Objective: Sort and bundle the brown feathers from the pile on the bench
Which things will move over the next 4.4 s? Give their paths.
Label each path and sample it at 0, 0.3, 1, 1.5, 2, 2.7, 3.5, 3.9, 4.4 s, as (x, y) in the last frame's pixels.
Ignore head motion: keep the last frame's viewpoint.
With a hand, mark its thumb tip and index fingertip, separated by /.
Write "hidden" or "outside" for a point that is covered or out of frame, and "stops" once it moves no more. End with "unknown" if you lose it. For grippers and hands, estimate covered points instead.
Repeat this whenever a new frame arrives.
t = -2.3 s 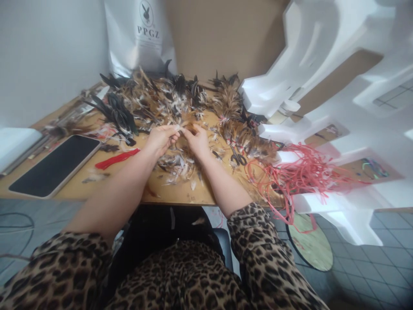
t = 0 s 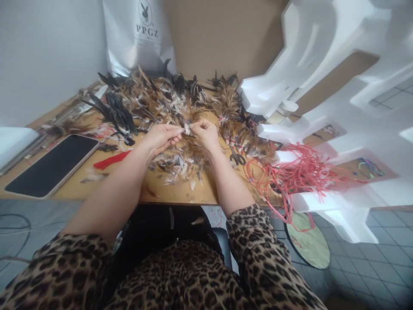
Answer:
bunch of brown feathers: (188, 121) (186, 122) (188, 126) (186, 129) stops
left hand: (184, 132)/(183, 132) (183, 131)/(181, 134) (185, 131)/(186, 133) (185, 137)/(184, 133) (184, 140)/(183, 137) (184, 138)/(182, 137) (183, 141)/(180, 137) (182, 139)/(182, 135) (180, 136)/(182, 134)
right hand: (190, 125)/(193, 128) (188, 127)/(191, 130) (185, 131)/(188, 133) (185, 133)/(187, 136) (182, 133)/(182, 135) (185, 136)/(182, 137) stops

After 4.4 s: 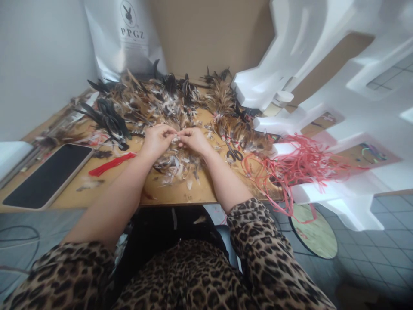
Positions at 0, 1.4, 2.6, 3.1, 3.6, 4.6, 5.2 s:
bunch of brown feathers: (177, 130) (180, 128) (176, 121) stops
right hand: (177, 137)/(175, 137) (185, 132)/(186, 132) (180, 127)/(182, 129) (180, 126)/(183, 131) (180, 129)/(184, 136) (178, 127)/(185, 133) (178, 128)/(180, 132)

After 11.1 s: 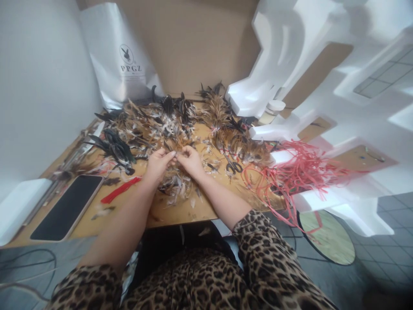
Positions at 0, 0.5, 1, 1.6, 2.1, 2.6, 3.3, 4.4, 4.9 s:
bunch of brown feathers: (177, 147) (177, 145) (177, 145) (179, 144) (187, 140) (220, 140) (176, 142) (182, 147) (183, 147)
left hand: (177, 153)/(173, 154) (175, 153)/(172, 151) (178, 158)/(176, 157) (179, 157)/(178, 157) (177, 156)/(176, 151) (179, 156)/(178, 153) (177, 154)/(175, 153) (180, 160)/(181, 158) (181, 157)/(179, 154)
right hand: (176, 155)/(181, 154) (177, 150)/(184, 153) (176, 152)/(180, 154) (177, 150)/(182, 154) (189, 142)/(191, 146) (222, 143)/(224, 150) (180, 153)/(182, 150) (181, 155)/(184, 155) (183, 154)/(186, 155)

